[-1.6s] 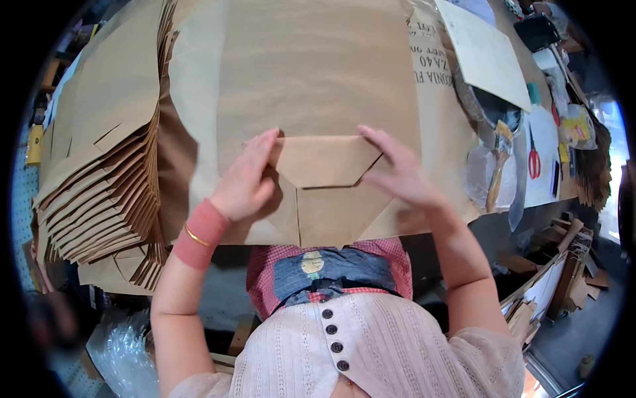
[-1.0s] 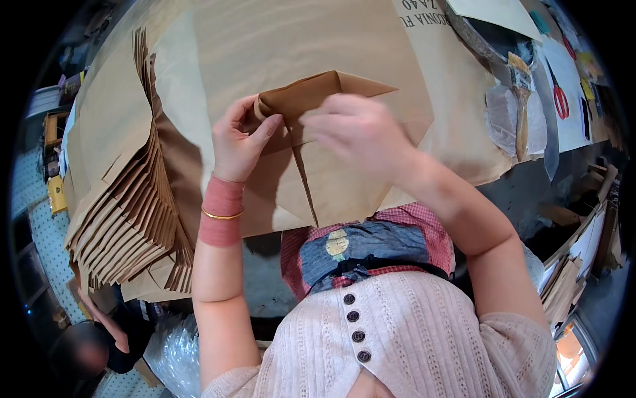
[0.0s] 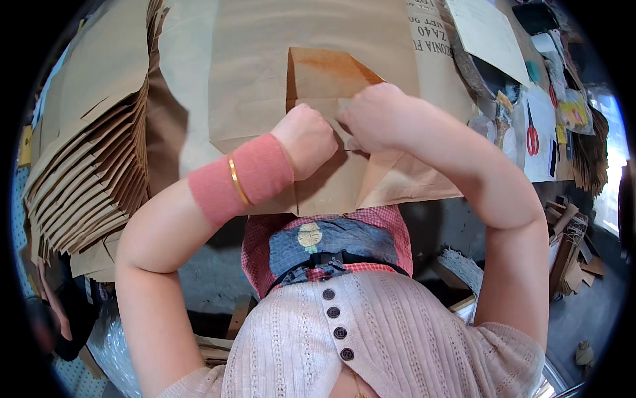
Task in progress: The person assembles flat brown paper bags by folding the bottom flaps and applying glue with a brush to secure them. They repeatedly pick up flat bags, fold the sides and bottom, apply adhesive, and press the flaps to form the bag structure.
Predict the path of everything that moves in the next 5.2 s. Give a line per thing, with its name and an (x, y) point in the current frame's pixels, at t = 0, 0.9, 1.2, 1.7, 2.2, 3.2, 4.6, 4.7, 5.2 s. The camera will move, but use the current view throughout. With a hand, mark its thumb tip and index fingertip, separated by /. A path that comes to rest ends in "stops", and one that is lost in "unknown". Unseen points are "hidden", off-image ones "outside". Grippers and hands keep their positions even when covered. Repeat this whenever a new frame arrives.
brown paper bag: (313, 85) (314, 73) (315, 77) (315, 81) (317, 54) (326, 49) (308, 90) (307, 90) (310, 95)
wooden-handled glue brush: (502, 121) (502, 121) (502, 121) (502, 121) (504, 127) (531, 100) (379, 136) (343, 138) (405, 124)
left hand: (312, 148)/(306, 147) (259, 147)/(259, 131) (251, 152)/(257, 139) (262, 166)/(283, 142) (277, 181)/(283, 144) (273, 191)/(270, 105) (276, 182)/(260, 147) (276, 182)/(261, 148) (272, 136)/(268, 136)
right hand: (360, 153)/(358, 122) (403, 125)/(389, 99) (396, 129)/(386, 101) (381, 139)/(384, 132) (499, 146)/(494, 122) (535, 97)/(530, 94) (384, 149)/(375, 125) (344, 149)/(330, 131) (412, 117)/(407, 114)

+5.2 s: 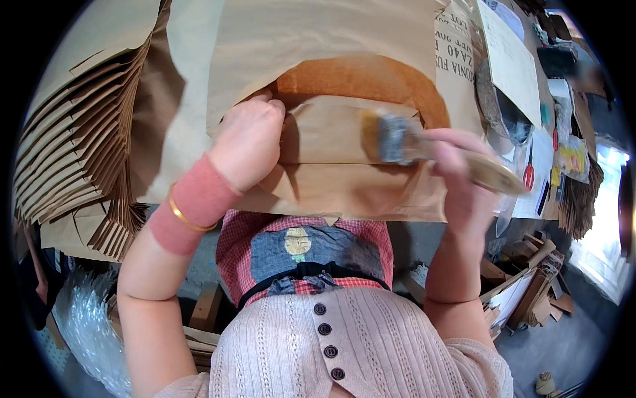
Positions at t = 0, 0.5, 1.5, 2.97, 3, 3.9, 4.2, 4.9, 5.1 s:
brown paper bag: (326, 90) (330, 89) (321, 86) (324, 75) (324, 74) (335, 73) (336, 71) (337, 61) (350, 50)
wooden-handled glue brush: (437, 151) (393, 149) (378, 60) (307, 182) (310, 191) (432, 167) (409, 65) (412, 83) (511, 162)
left hand: (275, 126)/(270, 125) (291, 103)/(273, 99) (280, 107)/(273, 69) (284, 105)/(291, 82) (285, 105)/(293, 82) (282, 114)/(292, 95) (281, 113)/(295, 90) (282, 117)/(275, 97) (271, 116)/(269, 98)
right hand: (438, 142)/(432, 137) (383, 138)/(382, 143) (413, 78)/(394, 64) (327, 207)/(311, 191) (322, 201)/(305, 188) (412, 168)/(406, 150) (401, 60)/(403, 60) (396, 97)/(400, 63) (509, 163)/(520, 145)

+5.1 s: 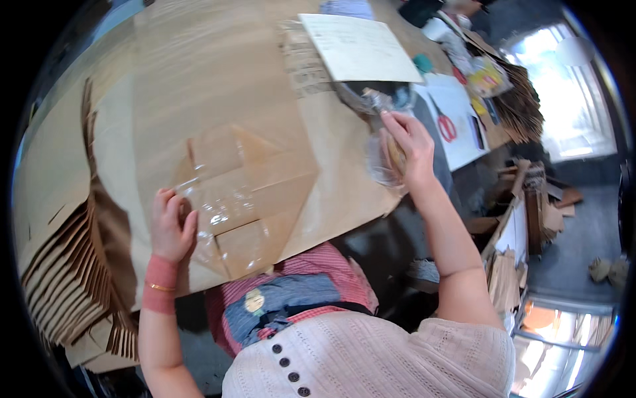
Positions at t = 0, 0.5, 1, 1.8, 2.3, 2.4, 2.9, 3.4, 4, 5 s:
brown paper bag: (221, 134) (219, 145) (223, 168) (220, 155) (223, 158) (224, 158) (221, 150) (215, 132) (46, 168) (50, 169)
brown paper bag: hidden hidden hidden hidden hidden hidden hidden hidden (169, 44) (182, 29)
left hand: (192, 213)/(183, 201) (167, 193)/(168, 185) (187, 235)/(189, 212) (198, 243)/(189, 238) (197, 198)/(182, 208) (200, 194)/(183, 201) (220, 233)/(195, 188) (258, 208)/(261, 180) (38, 245)/(41, 243) (172, 287)/(168, 267)
right hand: (389, 137)/(386, 115) (275, 160)/(274, 154) (296, 196)/(270, 184) (289, 214)/(292, 210) (261, 184)/(280, 183) (259, 179)/(280, 180) (245, 223)/(252, 174) (286, 186)/(294, 145) (255, 233)/(245, 220) (250, 63)/(234, 58)

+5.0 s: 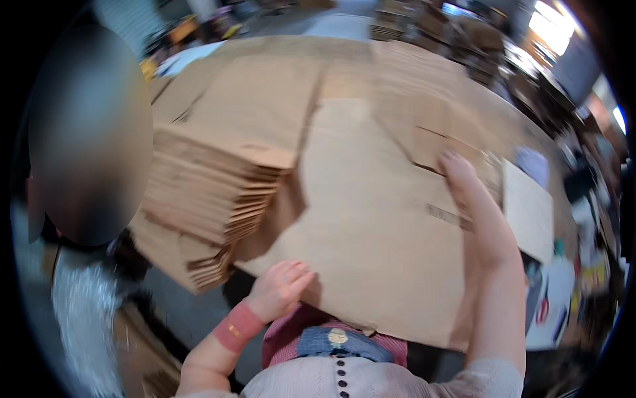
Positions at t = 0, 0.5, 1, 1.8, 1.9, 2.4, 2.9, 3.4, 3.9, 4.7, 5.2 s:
brown paper bag: (425, 111) (411, 111) (386, 222) (392, 236) (389, 238) (386, 246) (394, 250) (391, 252) (390, 253) (382, 270) (384, 257)
left hand: (297, 286)/(310, 274) (315, 291)/(320, 279) (314, 249)/(299, 226) (351, 246)/(345, 233) (348, 241)/(343, 230) (323, 242)/(325, 243) (347, 292)/(343, 246) (365, 253)/(361, 225) (345, 250)/(353, 242) (374, 272)/(376, 267) (324, 260)/(343, 243)
right hand: (451, 174)/(442, 161) (433, 179)/(428, 173) (439, 290)/(454, 270) (411, 273)/(423, 260) (413, 271)/(422, 258) (431, 280)/(429, 274) (388, 300)/(411, 265) (419, 262)/(424, 251) (353, 258)/(357, 258) (392, 318)/(404, 295) (427, 299)/(423, 285)

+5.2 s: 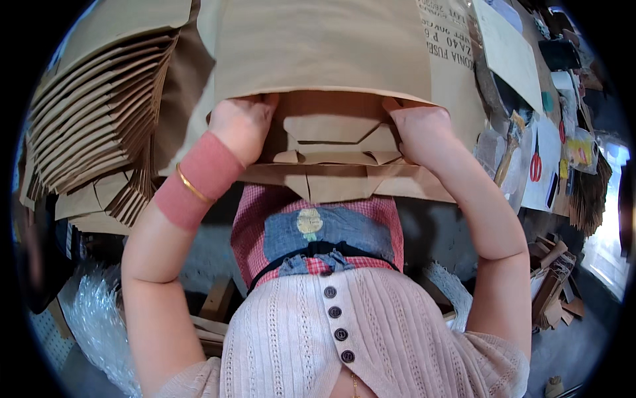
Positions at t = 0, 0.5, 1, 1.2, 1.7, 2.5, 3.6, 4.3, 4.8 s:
brown paper bag: (326, 75) (327, 71) (319, 62) (317, 61) (325, 62) (348, 49) (325, 51) (309, 52) (314, 56)
metal folding template plate: (525, 164) (525, 164) (525, 164) (525, 164) (525, 164) (525, 164) (385, 132) (312, 125) (314, 123)
left hand: (256, 119)/(273, 90) (261, 111)/(288, 84) (227, 90)/(211, 47) (251, 90)/(248, 62) (307, 120)/(295, 76) (280, 132)/(283, 89) (254, 134)/(241, 101) (278, 161)/(266, 132) (277, 160)/(267, 129)
right hand: (407, 139)/(398, 121) (400, 148)/(385, 130) (398, 67)/(426, 28) (394, 91)/(407, 60) (357, 122)/(358, 87) (408, 138)/(413, 112) (473, 155)/(476, 139) (397, 110)/(397, 102) (399, 113)/(400, 100)

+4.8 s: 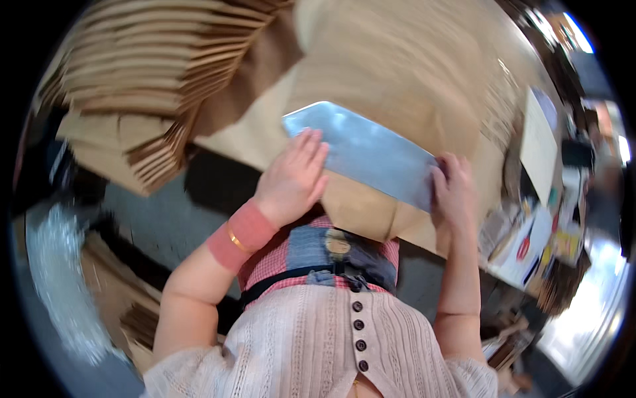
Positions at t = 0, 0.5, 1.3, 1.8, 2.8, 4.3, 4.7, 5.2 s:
brown paper bag: (388, 95) (403, 85) (394, 105) (394, 106) (383, 82) (394, 100) (391, 104) (387, 106)
metal folding template plate: (363, 154) (374, 157) (370, 153) (372, 144) (360, 153) (370, 155) stops
left hand: (317, 176)/(319, 144) (297, 169)/(304, 140) (302, 183)/(324, 148) (316, 161)/(316, 150) (354, 188)/(369, 166) (334, 170)/(358, 130) (323, 166)/(325, 107) (333, 173)/(349, 124)
right hand: (435, 170)/(440, 159) (368, 180)/(389, 145) (415, 172)/(416, 155) (406, 199)/(416, 190) (403, 153)/(396, 142) (363, 188)/(397, 139) (388, 196)/(428, 157) (387, 193)/(416, 150)

